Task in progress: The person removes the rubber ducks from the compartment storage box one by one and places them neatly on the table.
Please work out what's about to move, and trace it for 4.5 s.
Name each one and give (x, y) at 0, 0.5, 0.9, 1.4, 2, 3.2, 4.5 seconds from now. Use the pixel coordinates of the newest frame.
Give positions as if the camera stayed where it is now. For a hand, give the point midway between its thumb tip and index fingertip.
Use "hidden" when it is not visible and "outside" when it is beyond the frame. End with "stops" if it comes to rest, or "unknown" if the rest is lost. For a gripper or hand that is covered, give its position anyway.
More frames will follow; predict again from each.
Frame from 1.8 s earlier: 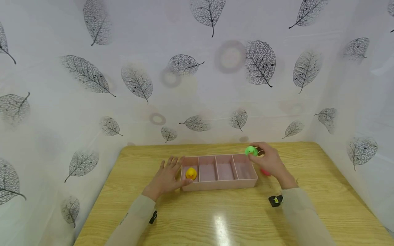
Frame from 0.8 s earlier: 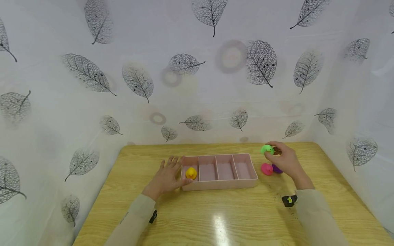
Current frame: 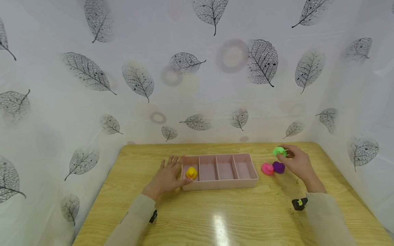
green rubber duck: (280, 152) (286, 152) (290, 154) (292, 157) (291, 161) (291, 167) (291, 168)
right hand: (279, 151) (286, 151) (289, 153) (291, 156) (291, 161) (292, 166) (295, 158)

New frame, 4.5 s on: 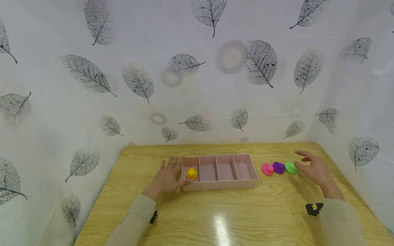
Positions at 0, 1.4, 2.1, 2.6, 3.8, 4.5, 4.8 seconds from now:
right hand: (295, 158) (251, 153) (235, 156) (217, 161) (193, 171) (188, 175) (186, 176)

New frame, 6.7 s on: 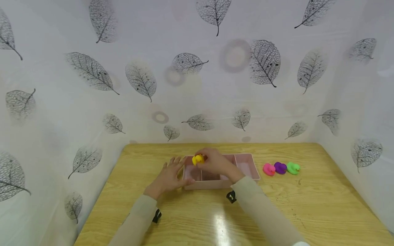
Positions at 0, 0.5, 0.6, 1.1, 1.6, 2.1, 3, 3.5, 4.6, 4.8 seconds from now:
yellow rubber duck: (198, 159) (208, 158) (210, 158) (218, 156) (233, 154) (246, 153) (267, 151) (282, 153) (305, 156) (306, 158)
right hand: (195, 162) (205, 159) (207, 159) (215, 158) (230, 156) (244, 153) (267, 152) (282, 153) (305, 156) (307, 157)

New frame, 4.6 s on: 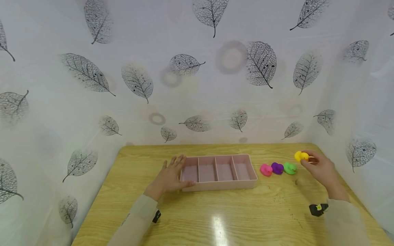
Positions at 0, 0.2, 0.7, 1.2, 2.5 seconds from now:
yellow rubber duck: (302, 156) (303, 158) (303, 163) (302, 165) (301, 167)
right hand: (301, 156) (303, 158) (305, 163) (305, 165) (305, 166)

